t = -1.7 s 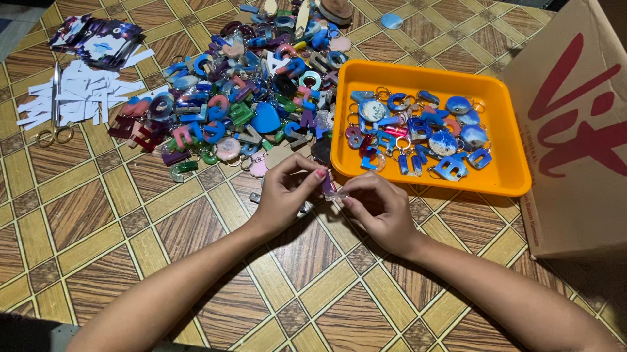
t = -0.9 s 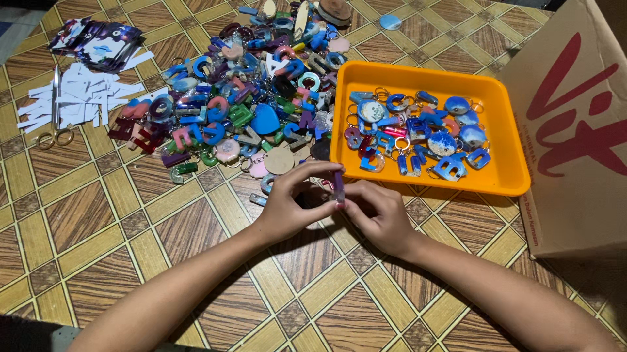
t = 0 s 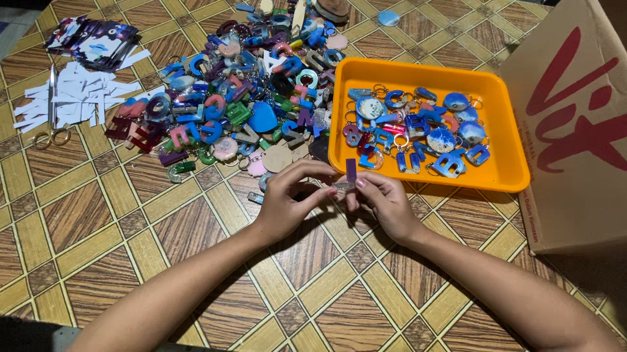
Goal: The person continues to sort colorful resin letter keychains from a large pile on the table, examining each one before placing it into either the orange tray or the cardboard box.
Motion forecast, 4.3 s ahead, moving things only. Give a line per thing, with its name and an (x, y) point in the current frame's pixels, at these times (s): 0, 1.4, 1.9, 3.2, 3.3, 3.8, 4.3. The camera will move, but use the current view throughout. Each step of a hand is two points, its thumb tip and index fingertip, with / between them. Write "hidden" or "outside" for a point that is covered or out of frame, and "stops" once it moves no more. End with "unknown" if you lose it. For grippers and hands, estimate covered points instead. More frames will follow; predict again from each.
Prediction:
purple and clear resin letter: (350, 176) (347, 184) (351, 183) (331, 184) (329, 185) (331, 197) (330, 190)
left hand: (335, 187)/(336, 169) (333, 190)/(329, 179) (341, 201)/(331, 174) (329, 178)/(331, 151) (330, 179)/(335, 154) (337, 201)/(329, 177) (336, 193)/(331, 170)
right hand: (358, 179)/(337, 178) (346, 189)/(340, 173) (353, 186)/(350, 167) (342, 195)/(344, 184) (341, 195)/(341, 185) (335, 207)/(346, 192) (336, 203)/(340, 191)

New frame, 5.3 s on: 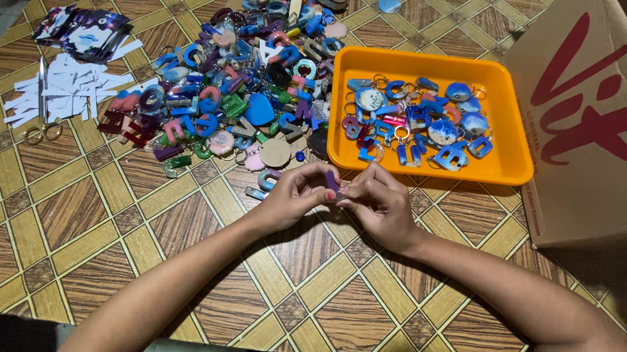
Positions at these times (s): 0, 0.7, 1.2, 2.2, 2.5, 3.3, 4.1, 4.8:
purple and clear resin letter: (333, 185) (332, 182) (333, 173) (335, 173) (337, 171) outside hidden hidden
left hand: (340, 195)/(343, 177) (337, 192)/(339, 172) (333, 179)/(334, 155) (328, 173)/(335, 153) (332, 177)/(335, 153) (323, 199)/(330, 186) (363, 219)/(361, 200) (267, 135)/(275, 127)
right hand: (339, 199)/(344, 193) (340, 197)/(345, 188) (348, 183)/(351, 173) (343, 187)/(349, 182) (347, 187)/(349, 183) outside outside (297, 225)/(286, 189)

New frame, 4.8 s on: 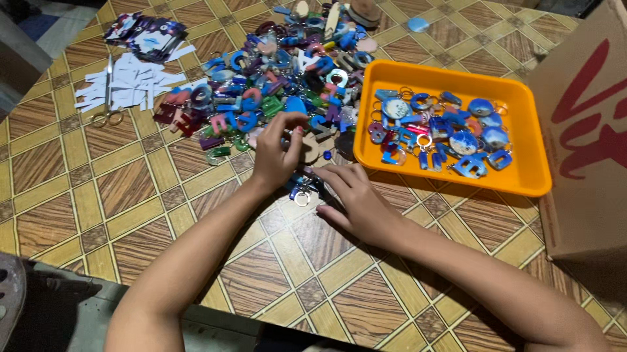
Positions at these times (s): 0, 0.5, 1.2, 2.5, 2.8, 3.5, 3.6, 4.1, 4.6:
black resin letter A: (313, 183) (359, 181) (362, 168) (362, 167) (367, 177) (369, 188) stops
left hand: (300, 126)/(308, 120) (344, 162)/(351, 158) (352, 171)/(359, 151) (357, 185)/(359, 154) (355, 192)/(361, 161) (359, 202)/(368, 172) stops
right hand: (320, 208)/(314, 174) (356, 196)/(362, 167) (373, 177)/(368, 153) (372, 177)/(366, 152) (385, 173)/(375, 153) (377, 183)/(373, 174) stops

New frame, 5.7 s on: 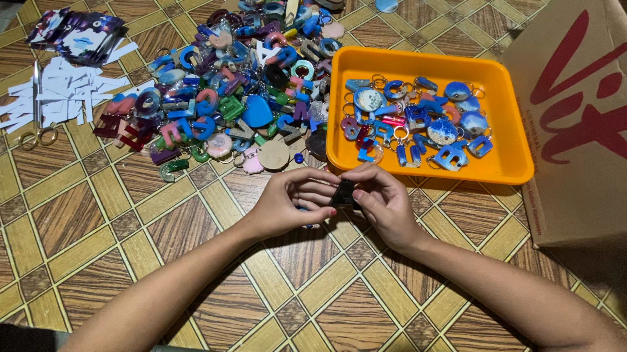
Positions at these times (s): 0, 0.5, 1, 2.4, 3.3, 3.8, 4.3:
black resin letter A: (344, 195) (343, 191) (341, 188) (341, 187) (341, 185) stops
left hand: (335, 214)/(340, 180) (332, 211)/(338, 174) (331, 207)/(334, 169) (329, 207)/(332, 170) (330, 204)/(333, 167) (334, 200)/(333, 159) (334, 199)/(336, 162)
right hand: (352, 191)/(347, 178) (368, 173)/(354, 169) (367, 171)/(363, 168) (373, 191)/(379, 187) (372, 193)/(374, 199) (356, 192)/(351, 169) (351, 193)/(351, 168)

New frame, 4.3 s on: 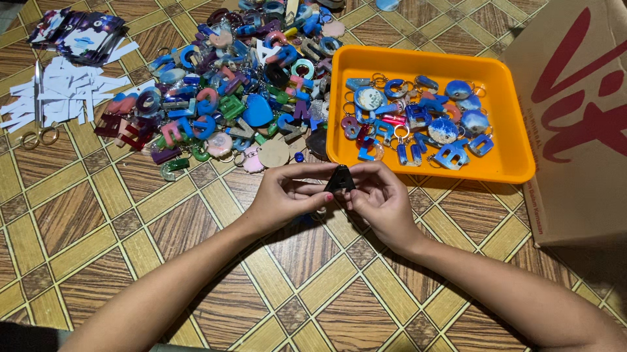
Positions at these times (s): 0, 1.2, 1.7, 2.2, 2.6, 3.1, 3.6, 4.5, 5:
black resin letter A: (340, 180) (337, 174) (332, 180) (329, 185) (329, 185) (329, 186) (330, 183) (325, 188) (338, 185)
left hand: (334, 197)/(335, 161) (322, 179)/(330, 157) (326, 181)/(330, 150) (322, 180)/(328, 160) (321, 180)/(326, 162) (320, 181)/(324, 166) (324, 182)/(329, 161) (319, 162)/(320, 165) (309, 172)/(314, 161)
right hand: (351, 192)/(351, 167) (352, 186)/(349, 154) (339, 196)/(336, 163) (337, 198)/(331, 166) (337, 200)/(331, 169) (338, 199)/(331, 171) (338, 194)/(331, 163) (337, 197)/(334, 169) (358, 184)/(349, 174)

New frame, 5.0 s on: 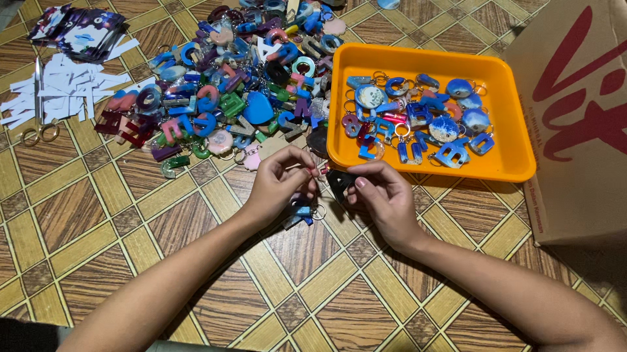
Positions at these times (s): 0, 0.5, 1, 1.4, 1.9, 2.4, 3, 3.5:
left hand: (310, 170)/(315, 159) (306, 155)/(313, 164) (327, 174)/(329, 157) (325, 170)/(330, 155) (322, 170)/(333, 159) (325, 175)/(337, 164) (325, 176)/(329, 161) (324, 173)/(327, 161)
right hand: (359, 182)/(350, 172) (359, 179)/(353, 168) (356, 178)/(349, 169) (355, 182)/(351, 172) (346, 193)/(347, 180) (341, 199)/(346, 184) (363, 173)/(349, 168) (336, 201)/(337, 168)

